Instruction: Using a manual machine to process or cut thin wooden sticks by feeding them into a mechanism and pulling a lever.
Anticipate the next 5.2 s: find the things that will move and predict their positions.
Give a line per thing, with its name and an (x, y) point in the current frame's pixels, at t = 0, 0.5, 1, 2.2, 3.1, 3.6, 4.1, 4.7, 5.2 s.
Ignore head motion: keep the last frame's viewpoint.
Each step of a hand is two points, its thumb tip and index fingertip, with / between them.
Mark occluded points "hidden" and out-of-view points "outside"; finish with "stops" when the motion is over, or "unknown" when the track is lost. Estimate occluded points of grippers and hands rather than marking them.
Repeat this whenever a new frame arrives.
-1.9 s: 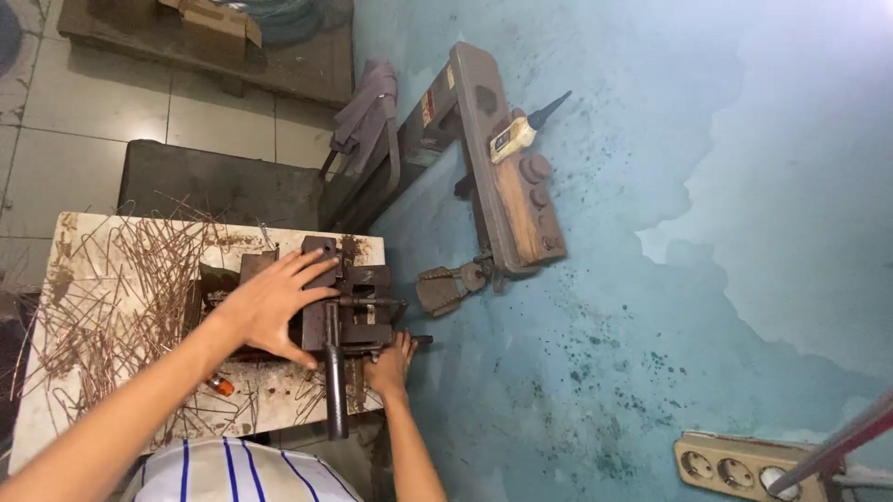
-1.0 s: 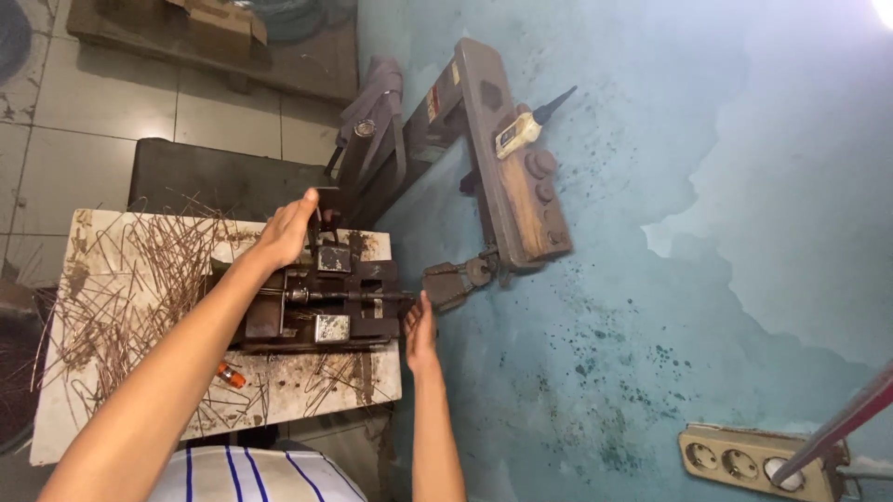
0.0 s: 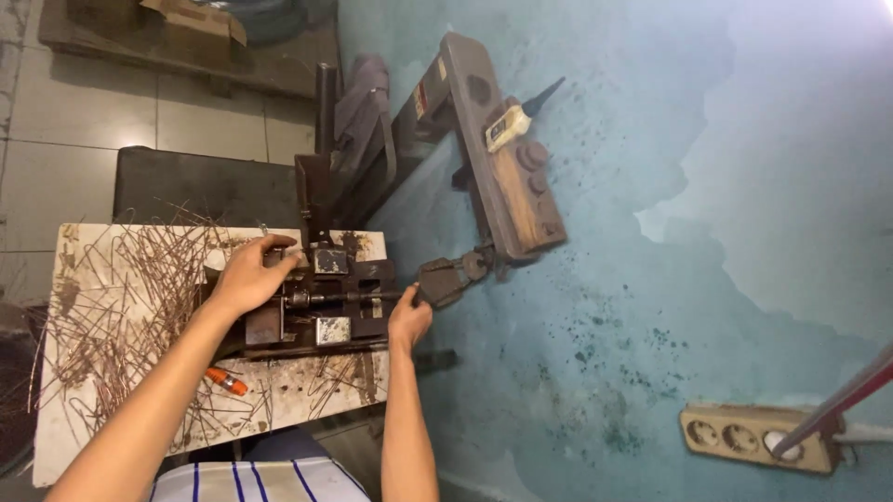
left hand: (301, 256)/(295, 244) (292, 270)/(282, 248) (293, 270)/(281, 250) stops
right hand: (414, 285)/(404, 300) (411, 284)/(403, 297) (411, 279)/(406, 295) (428, 284)/(411, 306) (425, 280)/(420, 280) (291, 314)/(295, 299) (293, 302)/(294, 303) stops

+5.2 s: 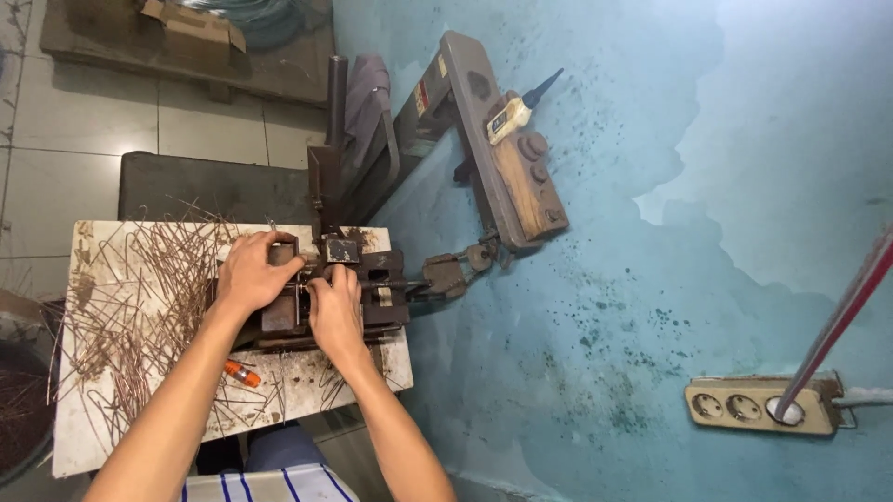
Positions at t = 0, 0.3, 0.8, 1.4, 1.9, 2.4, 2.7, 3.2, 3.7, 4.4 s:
left hand: (302, 261)/(291, 245) (301, 260)/(290, 245) (285, 234)/(287, 237) (185, 332)/(161, 315) (184, 361)/(165, 353) (168, 368)/(156, 353) (182, 363)/(159, 356) (186, 393)/(164, 374) (148, 403)/(120, 398) (138, 410)/(112, 404)
right hand: (312, 290)/(310, 291) (316, 297)/(312, 296) (311, 319)/(313, 311) (317, 294)/(319, 285) (313, 291)/(318, 285) (315, 291)/(320, 285) (312, 292)/(319, 286) stops

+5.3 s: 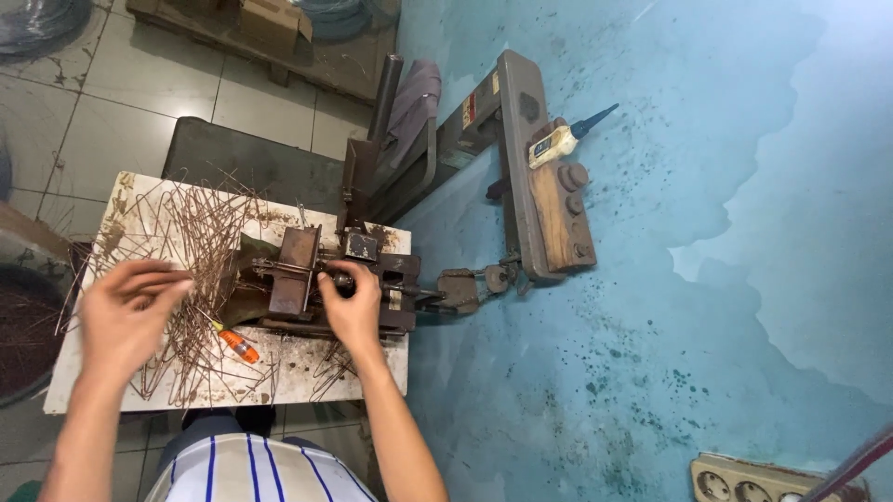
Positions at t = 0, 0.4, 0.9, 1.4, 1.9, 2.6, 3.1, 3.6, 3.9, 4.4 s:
thin brown wire-like stick: (167, 273) (312, 271) (315, 275) (327, 277) (321, 276) (313, 277) stops
left hand: (188, 292)/(175, 269) (286, 274)/(289, 266) (291, 268)/(293, 262) (292, 282)/(293, 274) (289, 305)/(304, 273) (290, 306)/(302, 285) (286, 307)/(303, 283) (299, 302)/(304, 277) (313, 326)/(304, 276) (304, 322)/(319, 272)
right hand: (323, 276)/(329, 265) (357, 274)/(360, 266) (357, 289)/(358, 284) (369, 284)/(367, 282) (345, 285)/(343, 282) (350, 297)/(332, 287) (347, 292)/(334, 284) (279, 361)/(313, 307) (278, 383)/(337, 308) (429, 290)/(483, 300)

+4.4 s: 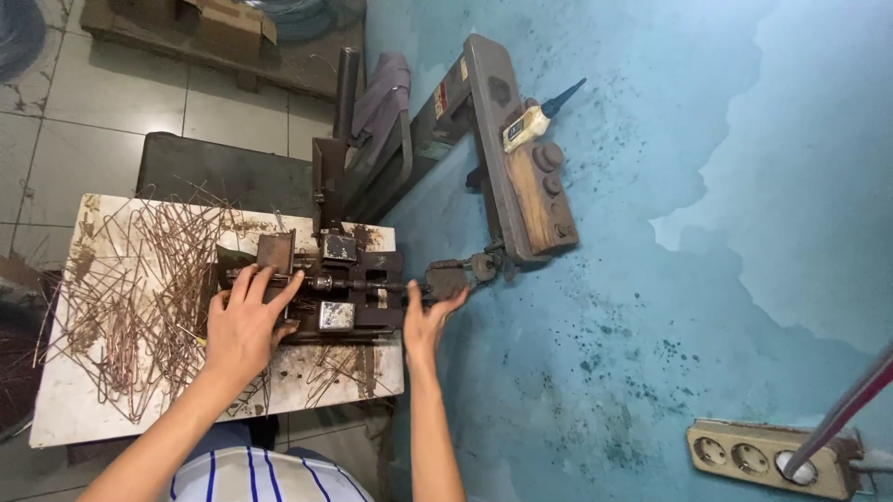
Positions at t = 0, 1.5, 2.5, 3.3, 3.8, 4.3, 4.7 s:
metal crank handle with shaft: (419, 296) (418, 309) (425, 314) (413, 304) (410, 301) stops
left hand: (289, 328)/(298, 276) (291, 329)/(296, 285) (301, 329)/(305, 282) (303, 330)/(292, 262) (302, 330)/(291, 263) (303, 331)/(291, 263) (319, 316)/(291, 262)
right hand: (414, 283)/(470, 288) (419, 277)/(438, 291) (412, 277)/(423, 295) (403, 274)/(425, 283) (388, 281)/(424, 292) stops

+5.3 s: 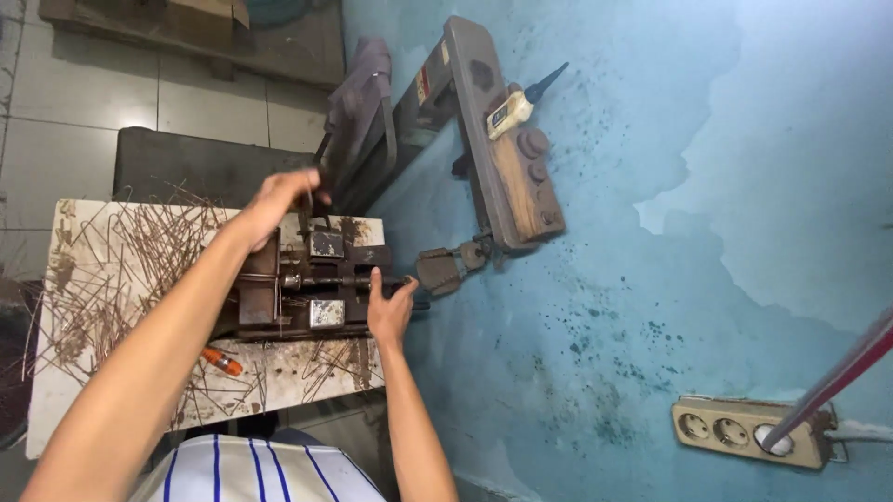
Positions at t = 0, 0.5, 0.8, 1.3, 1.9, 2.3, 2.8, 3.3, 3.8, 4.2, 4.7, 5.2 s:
hinged metal clamp lever: (320, 167) (331, 312) (332, 307) stops
metal crank handle with shaft: (398, 293) (402, 293) (408, 297) (401, 306) (424, 251) (407, 244) (412, 320) (414, 239) (404, 315) (425, 250) (404, 300) (424, 248)
left hand: (323, 173)/(325, 182) (303, 334)/(332, 288) (345, 376)/(378, 308) (364, 425)/(347, 398) (360, 406)/(354, 395) (361, 402)/(361, 392) (356, 405)/(352, 396) (361, 402)/(358, 391) (356, 406)/(354, 395) (360, 403)/(359, 392) (356, 408)/(354, 397) (361, 400)/(356, 393)
right hand: (380, 270)/(410, 280) (414, 279)/(408, 283) (396, 300)/(393, 295) (415, 347)/(398, 327) (456, 236)/(456, 232) (410, 232)/(421, 204) (428, 377)/(430, 357) (428, 212)/(432, 194) (402, 367)/(410, 355) (451, 224)/(458, 228) (397, 339)/(400, 316) (451, 225)/(457, 222)

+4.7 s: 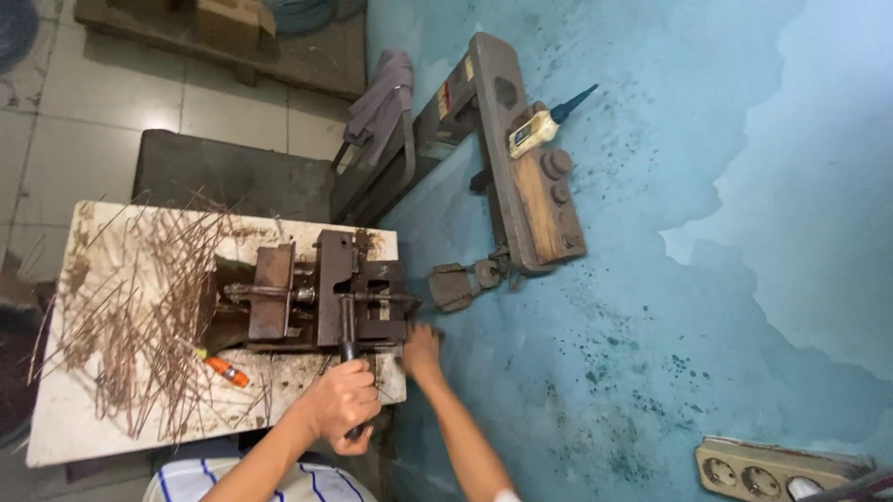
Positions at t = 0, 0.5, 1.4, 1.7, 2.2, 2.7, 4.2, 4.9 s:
hinged metal clamp lever: (347, 325) (349, 320) (349, 324) (348, 322) (343, 322) (362, 270) (330, 148) (330, 148)
metal crank handle with shaft: (414, 315) (439, 265) (447, 311) (443, 275) (442, 312) (410, 331) (415, 316) (416, 308)
left hand: (364, 430)/(362, 418) (368, 422)/(364, 414) (366, 427)/(365, 416) (370, 430)/(366, 414) (324, 364)/(345, 293) (346, 274)/(337, 250) (298, 265)/(286, 247) (297, 264)/(286, 248)
right hand: (405, 355)/(410, 331) (468, 242)/(475, 240) (483, 331)/(479, 332) (483, 264)/(475, 256) (466, 325)/(467, 328) (395, 368)/(407, 363) (415, 283)/(411, 296) (422, 282)/(409, 293)

